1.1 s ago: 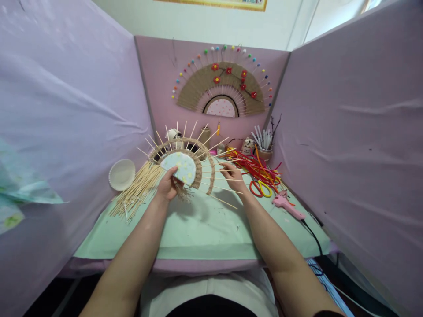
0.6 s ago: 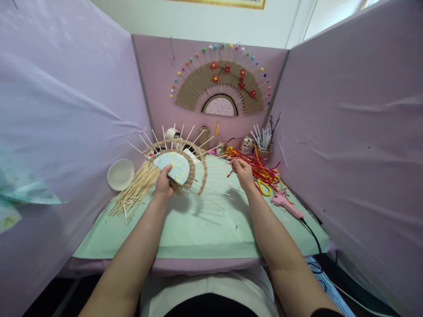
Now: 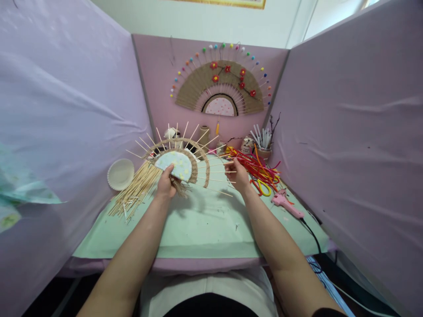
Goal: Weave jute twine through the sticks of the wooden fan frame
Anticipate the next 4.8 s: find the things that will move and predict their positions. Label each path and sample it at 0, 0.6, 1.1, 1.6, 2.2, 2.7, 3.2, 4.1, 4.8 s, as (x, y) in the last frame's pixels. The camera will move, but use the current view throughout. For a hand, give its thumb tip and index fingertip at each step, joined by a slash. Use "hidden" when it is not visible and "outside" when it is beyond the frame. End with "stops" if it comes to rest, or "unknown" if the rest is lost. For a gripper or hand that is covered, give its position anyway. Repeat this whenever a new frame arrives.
jute twine strand: (225, 159) (217, 167) (220, 162) (225, 164) (225, 164) (222, 166) (214, 173) (219, 169) (213, 182)
right hand: (234, 156)/(227, 165) (229, 157)/(218, 169) (232, 159)/(226, 167) (242, 163)/(235, 169) (245, 160)/(236, 169) (228, 171)/(227, 169) (218, 183)/(216, 182) (228, 179)/(228, 183) (213, 189)/(208, 189)

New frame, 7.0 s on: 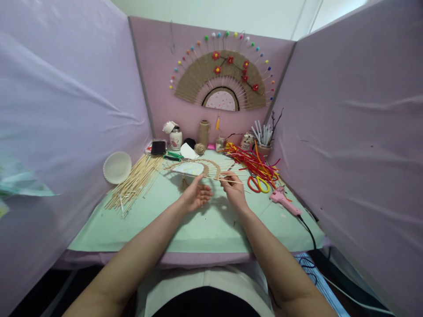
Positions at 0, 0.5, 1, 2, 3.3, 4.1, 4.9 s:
wooden stick fan frame with floral center: (194, 166) (192, 166) (189, 164) (188, 163) (204, 166) stops
jute twine strand: (219, 177) (221, 179) (221, 179) (228, 183) (235, 185) stops
left hand: (203, 174)/(208, 187) (208, 176)/(212, 172) (205, 176)/(210, 169) (206, 178)/(209, 175) (214, 188)/(224, 182) (211, 185)/(221, 178) (214, 188)/(223, 181)
right hand: (221, 177)/(221, 174) (221, 180)/(224, 176) (225, 179)/(223, 179) (239, 181)/(238, 183) (236, 183)/(236, 187) (239, 186)/(234, 185) (237, 187)/(236, 184)

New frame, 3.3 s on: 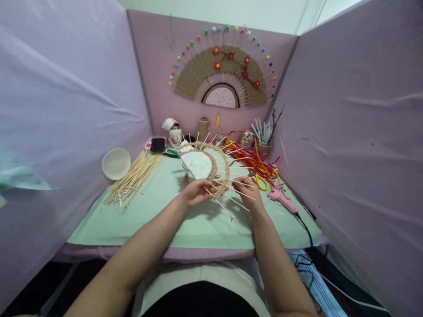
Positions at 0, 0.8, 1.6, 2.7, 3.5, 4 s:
left hand: (211, 184)/(221, 179) (209, 182)/(218, 175) (211, 184)/(220, 177) (211, 183)/(220, 177) (217, 188)/(224, 180) (219, 190)/(226, 183)
right hand: (234, 180)/(233, 184) (236, 183)/(232, 182) (234, 184)/(233, 181) (232, 184)/(233, 180) (251, 192)/(240, 191) (234, 194)/(228, 189)

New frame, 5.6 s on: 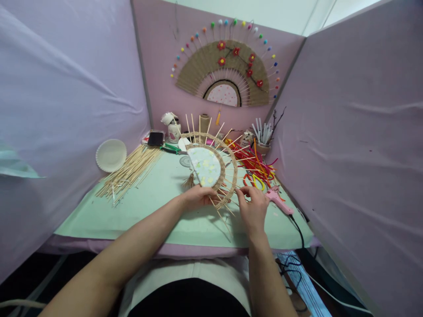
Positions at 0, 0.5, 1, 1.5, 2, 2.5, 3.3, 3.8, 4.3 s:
wooden stick fan frame with floral center: (208, 164) (207, 163) (200, 160) (200, 159) (199, 160) (201, 161) (200, 154) (175, 144) (178, 149)
jute twine strand: (235, 189) (235, 186) (231, 181) (228, 176) (228, 174) (228, 173) (213, 147) (184, 115) (183, 112)
left hand: (217, 195)/(226, 186) (216, 193)/(225, 185) (207, 183)/(218, 177) (204, 182)/(215, 175) (204, 183)/(216, 177) (203, 185)/(215, 178) (185, 162)/(208, 169) (149, 152)/(146, 118) (160, 128)/(174, 112)
right hand: (238, 188)/(239, 193) (238, 190)/(235, 186) (290, 192)/(285, 190) (228, 173)/(225, 172) (230, 172)/(228, 174) (230, 173)/(229, 171) (215, 145)/(211, 148) (186, 112)/(184, 118) (186, 111)/(180, 117)

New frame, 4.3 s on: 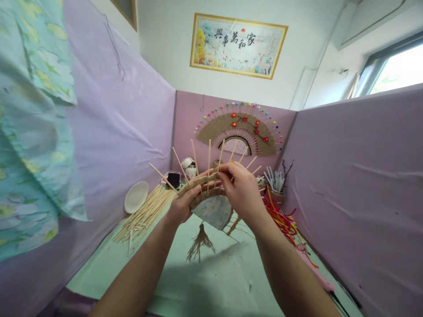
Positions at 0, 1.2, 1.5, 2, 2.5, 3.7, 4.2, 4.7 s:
wooden stick fan frame with floral center: (213, 202) (201, 221) (197, 221) (192, 215) (190, 210) (221, 249) (223, 256) (224, 259)
pink hot glue gun: (313, 269) (313, 269) (313, 269) (313, 269) (306, 260) (257, 242) (257, 247) hidden
jute twine strand: (218, 172) (200, 186) (204, 186) hidden hidden hidden hidden hidden
left hand: (201, 184)/(211, 171) (182, 193)/(192, 184) (177, 194)/(188, 184) (166, 190)/(175, 183) (165, 189)/(173, 187) (195, 222)/(204, 209) (199, 229)/(208, 214) (201, 230)/(210, 216)
right hand: (221, 171)/(215, 175) (204, 189)/(197, 185) (210, 191)/(204, 189) (324, 243)/(319, 238) (308, 267)/(313, 261) (253, 256)/(237, 251) (252, 262)/(239, 256) unknown

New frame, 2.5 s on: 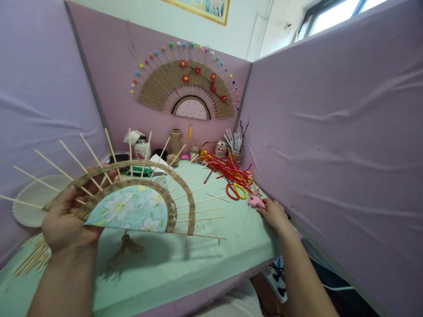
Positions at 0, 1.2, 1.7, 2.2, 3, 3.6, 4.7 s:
wooden stick fan frame with floral center: (132, 199) (176, 235) (177, 245) (179, 248) stops
pink hot glue gun: (258, 203) (216, 213) (216, 218) hidden hidden hidden (222, 218)
left hand: (72, 183)/(92, 175) (131, 217)/(148, 194) (139, 225)/(153, 199) (142, 225)/(156, 201) (143, 225)/(158, 201) (142, 224)/(158, 203) (143, 227)/(154, 207)
right hand: (260, 208)/(262, 202) (213, 232)/(197, 227) (212, 238)/(199, 232) unknown

